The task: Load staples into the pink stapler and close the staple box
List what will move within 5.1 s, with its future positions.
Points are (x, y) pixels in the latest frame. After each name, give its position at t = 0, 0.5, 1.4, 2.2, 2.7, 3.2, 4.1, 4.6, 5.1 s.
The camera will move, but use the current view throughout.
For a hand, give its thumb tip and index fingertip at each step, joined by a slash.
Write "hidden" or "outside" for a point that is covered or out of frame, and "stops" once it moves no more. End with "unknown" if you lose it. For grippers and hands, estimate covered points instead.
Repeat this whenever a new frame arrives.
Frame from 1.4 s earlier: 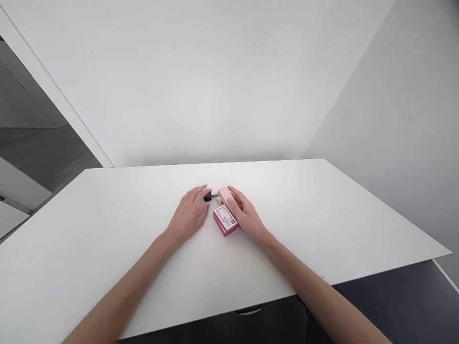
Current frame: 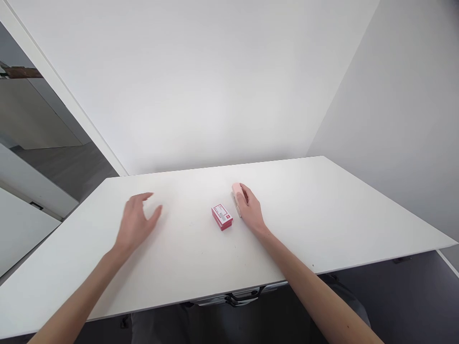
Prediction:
pink stapler: (238, 197) (238, 195) (238, 194) (238, 194) (224, 207) (220, 210) (222, 211) stops
red and white staple box: (222, 214) (222, 213) (126, 221) (104, 246) (110, 244) stops
red and white staple box: (221, 221) (224, 222) (131, 227) stops
red and white staple box: (219, 225) (225, 224) (149, 214) stops
left hand: (161, 207)/(155, 196) (230, 224)/(231, 209) (141, 223)/(135, 212) (128, 235)/(108, 224) (197, 224)/(200, 217) (216, 214)/(216, 214) (221, 221)/(220, 221) stops
right hand: (239, 192)/(238, 184) (241, 192)/(235, 186) (239, 193)/(234, 188) (237, 194)/(234, 189) (221, 211)/(219, 202) (218, 214)/(215, 206) (216, 213)/(216, 209) stops

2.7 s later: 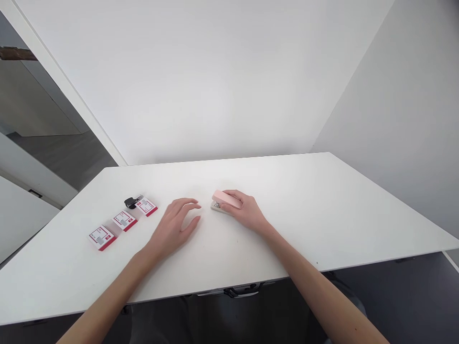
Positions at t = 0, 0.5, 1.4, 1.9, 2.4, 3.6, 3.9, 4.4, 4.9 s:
left hand: (197, 217)/(201, 210) (218, 207)/(217, 207) (222, 214)/(221, 215) (220, 217)/(219, 215) (220, 217)/(219, 216) (220, 216)/(219, 212) (215, 211)/(216, 210) (205, 195)/(205, 197) (208, 199)/(209, 200)

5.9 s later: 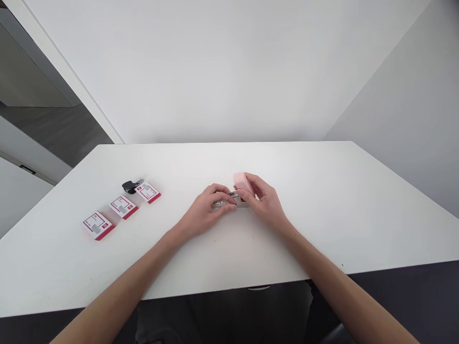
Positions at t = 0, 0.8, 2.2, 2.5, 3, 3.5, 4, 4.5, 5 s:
pink stapler: (241, 186) (236, 185) hidden (172, 175) stops
red and white staple box: (98, 225) (98, 225) (98, 225) (98, 225) (98, 225) (98, 225) (98, 225) (119, 240) (233, 221)
strip of metal staples: (231, 195) (213, 180) (196, 180) (205, 187) (204, 180) (217, 187) (226, 180) (235, 205) (267, 232)
left hand: (234, 205)/(236, 207) (215, 180)/(215, 183) (196, 176)/(202, 186) (201, 180)/(211, 192) (203, 175)/(210, 182) (217, 182)/(218, 183) (145, 222)/(143, 217) (130, 251)/(107, 227) (249, 242)/(233, 204)
right hand: (238, 190)/(237, 183) (237, 190)/(235, 172) unknown

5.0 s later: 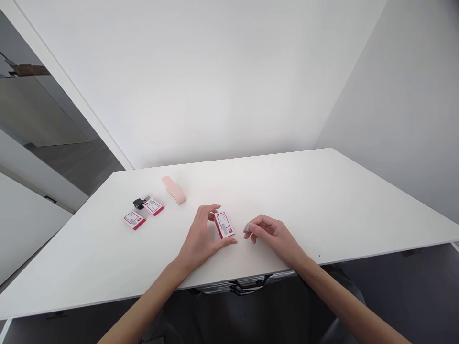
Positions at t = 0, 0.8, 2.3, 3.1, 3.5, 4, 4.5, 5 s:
red and white staple box: (224, 225) (236, 217) (239, 216) (238, 228) (237, 227) (239, 227) (243, 230) (242, 229)
strip of metal staples: (247, 228) (250, 217) (254, 215) (238, 217) (232, 223) (234, 223) hidden hidden
left hand: (235, 240)/(221, 209) (237, 225)/(238, 208) (239, 226)/(235, 208) (233, 222)/(236, 209) (228, 217)/(235, 210) (231, 218)/(236, 210) (232, 219)/(236, 212) (232, 221)/(238, 213)
right hand: (249, 223)/(249, 233) (252, 214)/(251, 224) (257, 213)/(256, 221) (239, 216)/(241, 221) (236, 222)/(233, 219) (240, 219)/(236, 221) (247, 241)/(246, 224) (248, 238)/(244, 225)

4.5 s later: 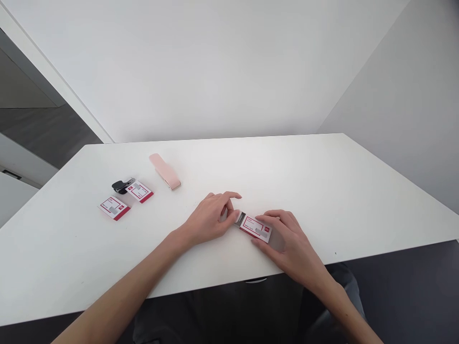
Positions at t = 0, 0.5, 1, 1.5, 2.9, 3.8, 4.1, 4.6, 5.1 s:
red and white staple box: (255, 227) (254, 227) (255, 227) (255, 228) (256, 222) (234, 203) (177, 213) (127, 220) (120, 224)
left hand: (239, 211)/(242, 202) (238, 214)/(245, 204) (240, 214)/(246, 204) (244, 215)/(252, 207) (253, 231)/(256, 217) (226, 214)/(224, 195) (168, 226)/(163, 209) (121, 235)/(111, 221) (116, 242)/(103, 232)
right hand: (256, 237)/(255, 218) (258, 235)/(253, 219) (258, 235)/(254, 218) (259, 234)/(254, 217) (262, 227)/(265, 213) (275, 219)/(272, 215) (274, 222)/(270, 219) (274, 224)/(269, 221) (274, 226)/(268, 222)

